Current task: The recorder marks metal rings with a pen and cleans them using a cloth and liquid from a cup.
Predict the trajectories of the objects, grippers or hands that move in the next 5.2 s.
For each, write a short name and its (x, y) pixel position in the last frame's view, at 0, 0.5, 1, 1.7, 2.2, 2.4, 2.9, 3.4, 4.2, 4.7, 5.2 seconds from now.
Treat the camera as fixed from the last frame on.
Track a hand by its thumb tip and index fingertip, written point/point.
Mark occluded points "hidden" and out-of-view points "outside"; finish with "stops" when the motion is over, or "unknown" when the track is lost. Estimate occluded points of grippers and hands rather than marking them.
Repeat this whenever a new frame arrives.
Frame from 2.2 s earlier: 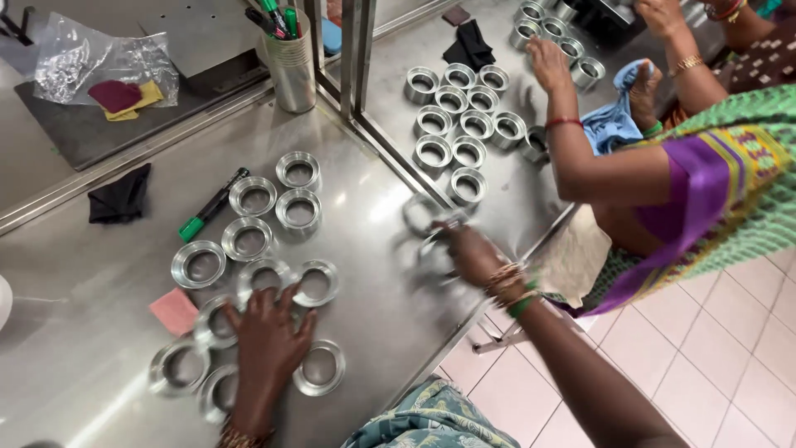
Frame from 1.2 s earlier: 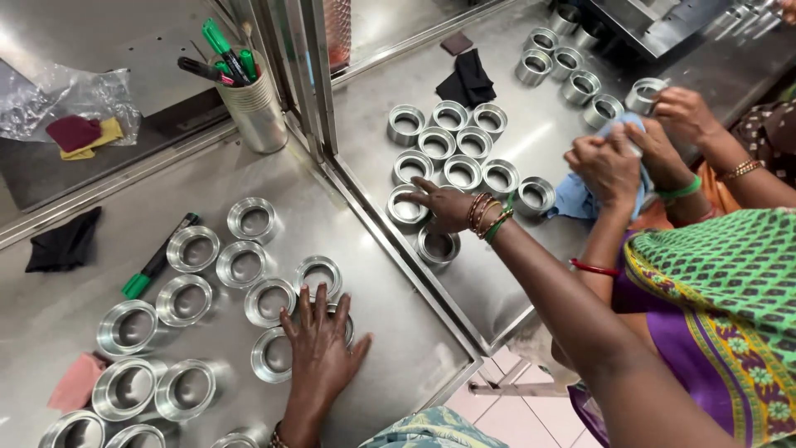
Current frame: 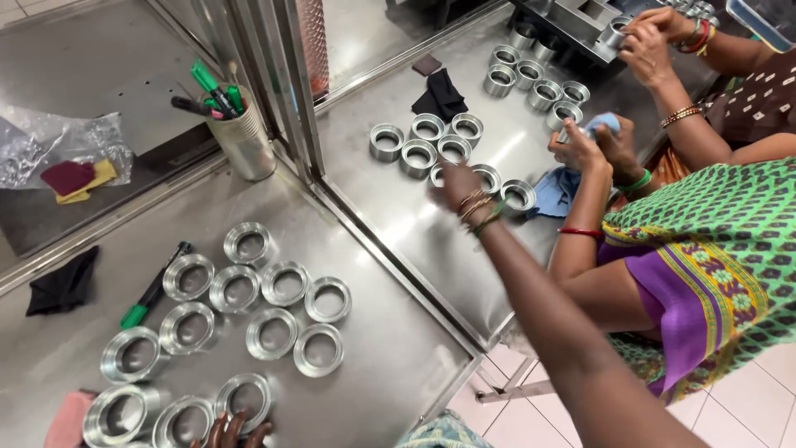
metal ring: hidden hidden hidden (383, 406) (371, 421) stops
metal ring: hidden hidden hidden (417, 345) (395, 358) (395, 358) (395, 358) (395, 358) (395, 358) (395, 358) hidden
metal ring: hidden hidden hidden (377, 318) (359, 320) (359, 320) (359, 320) (359, 320) (359, 320) (359, 320) hidden
metal ring: hidden hidden hidden (349, 365) (335, 383) stops
metal ring: (285, 284) (285, 284) (285, 284) (291, 288) (279, 305) (279, 305) (279, 305) (279, 305) (279, 305) (279, 305) hidden
metal ring: (328, 300) (328, 300) (328, 300) (318, 324) (305, 346) (305, 346) (305, 346) (305, 346) (305, 346) (305, 346) hidden
right hand: (428, 196)/(438, 179) (443, 182)/(416, 158) (426, 201)/(418, 182) (388, 388)/(360, 368) (421, 227)/(387, 186) (421, 234)/(394, 218) (459, 238)/(415, 214) (424, 238)/(403, 225) (395, 189)/(402, 160) (398, 222)/(398, 217) (343, 290)/(362, 271)

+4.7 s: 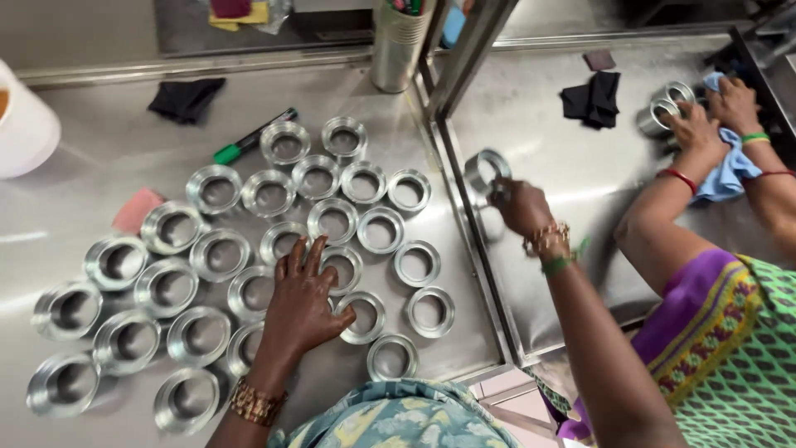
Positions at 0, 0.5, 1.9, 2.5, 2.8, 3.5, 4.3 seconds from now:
black marker with green cap: (255, 136) (255, 136) (171, 360) (181, 220) (200, 222) (193, 293) (299, 216)
left hand: (348, 309)/(329, 286) (341, 309)/(318, 270) (162, 414)/(135, 369) outside outside outside outside
right hand: (491, 193)/(491, 189) (414, 230)/(436, 222) (178, 334)/(182, 349) (144, 224)/(156, 239) (160, 225)/(173, 242) (176, 290)/(191, 305) (269, 211)/(275, 229)

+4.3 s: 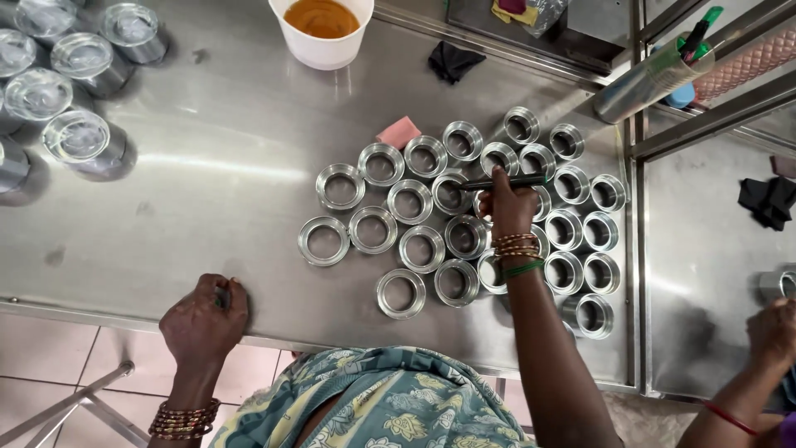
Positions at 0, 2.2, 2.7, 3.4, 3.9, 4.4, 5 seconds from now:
black marker with green cap: (501, 183) (613, 127) (626, 177) (549, 196) (598, 209) (563, 210) (492, 230)
right hand: (488, 168)/(480, 185) (604, 113)/(597, 133) (625, 164)/(616, 180) (555, 183)/(546, 200) (599, 188)/(585, 205) (568, 193)/(554, 211) (489, 215)/(481, 232)

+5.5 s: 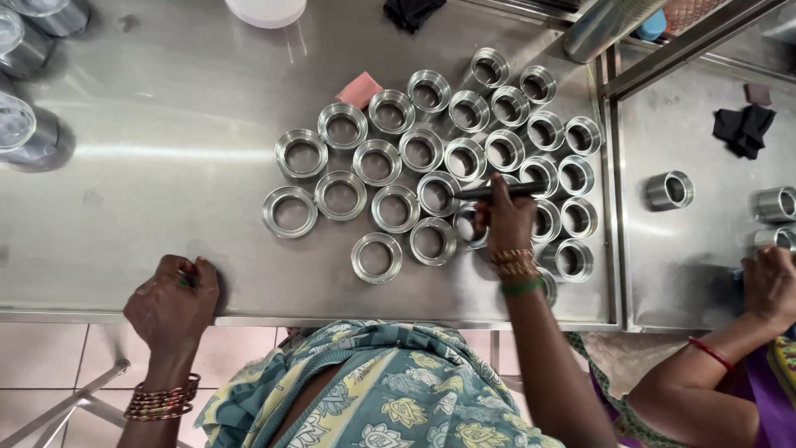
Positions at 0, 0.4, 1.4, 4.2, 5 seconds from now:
black marker with green cap: (500, 190) (469, 226) (592, 207) (664, 250) (595, 220)
left hand: (199, 260)/(188, 271) (196, 258)/(188, 273) (169, 273)/(163, 281) (147, 244)/(139, 254) (337, 240)/(357, 247)
right hand: (492, 180)/(477, 199) (461, 215)/(450, 235) (585, 192)/(573, 211) (660, 230)/(640, 251) (566, 209)/(563, 195)

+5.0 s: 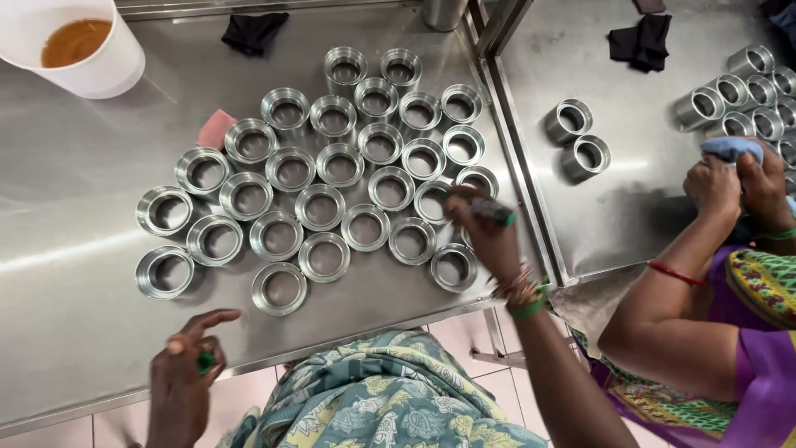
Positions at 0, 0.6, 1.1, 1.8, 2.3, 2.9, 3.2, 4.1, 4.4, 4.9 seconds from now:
black marker with green cap: (485, 209) (488, 174) (407, 322) (358, 353) (311, 429) (514, 157) (473, 153) (315, 138) stops
pink sponge cloth: (216, 128) (216, 128) (216, 128) (216, 128) (216, 128) (216, 128) (216, 128) (157, 59) (42, 9) outside
metal ring: (165, 271) (165, 271) (165, 271) (165, 271) (165, 271) (165, 271) (165, 271) (165, 271) (165, 271) (122, 306)
left hand: (173, 330)/(237, 316) (193, 328)/(247, 325) (302, 320)/(348, 314) (298, 345)/(324, 329) (319, 424)/(285, 353) (142, 342)/(90, 331) (82, 385)/(25, 389) (33, 396)/outside (40, 390)/(14, 394) (184, 328)/(129, 280)
right hand: (450, 206)/(449, 191) (471, 177)/(467, 171) (387, 331)/(372, 322) (335, 386)/(318, 360) (333, 445)/(315, 409) (521, 172)/(526, 169) (437, 116)/(443, 104) (164, 60)/(165, 50) (49, 3)/outside outside

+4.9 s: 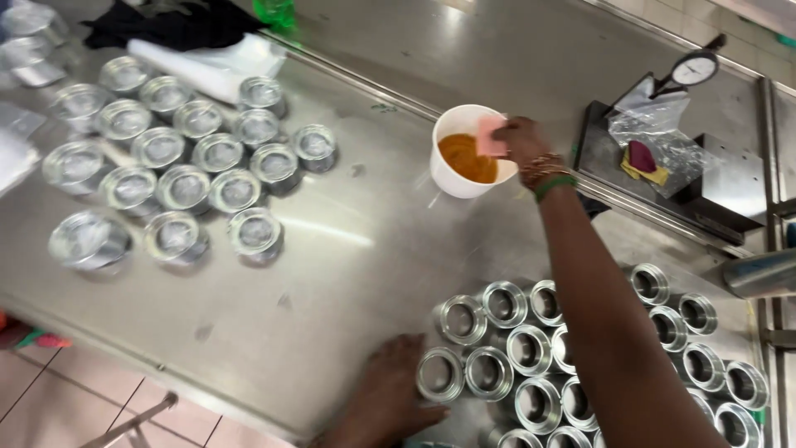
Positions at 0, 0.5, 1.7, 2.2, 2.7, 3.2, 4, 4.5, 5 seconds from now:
pink sponge cloth: (491, 137) (460, 293) (517, 321) (436, 334) (573, 296) (453, 330) (564, 360) (590, 355) (618, 351)
metal ring: (440, 373) (437, 329) (374, 226) stops
metal ring: (461, 320) hidden (485, 322) (451, 334) (301, 309) stops
metal ring: (505, 304) (505, 304) (505, 304) (505, 304) (511, 302) (467, 330) (328, 270) stops
metal ring: (489, 372) (489, 372) (489, 372) (489, 372) (489, 372) (488, 367) (487, 360) (461, 348) (348, 233)
left hand: (439, 410)/(419, 337) (434, 359)/(441, 323) (463, 343)/(465, 285) (429, 350)/(412, 303) (488, 321)/(508, 275) (456, 314)/(432, 302) (480, 386)/(497, 339) (484, 372)/(462, 318) (509, 367)/(532, 315)
right hand: (495, 132)/(497, 132) (473, 290)/(459, 283) (521, 325)/(515, 324) (448, 312)/(430, 299) (586, 290)/(579, 278) (479, 293)/(455, 285) (566, 353)/(548, 349) (492, 338)/(474, 320) (646, 347)/(632, 327)

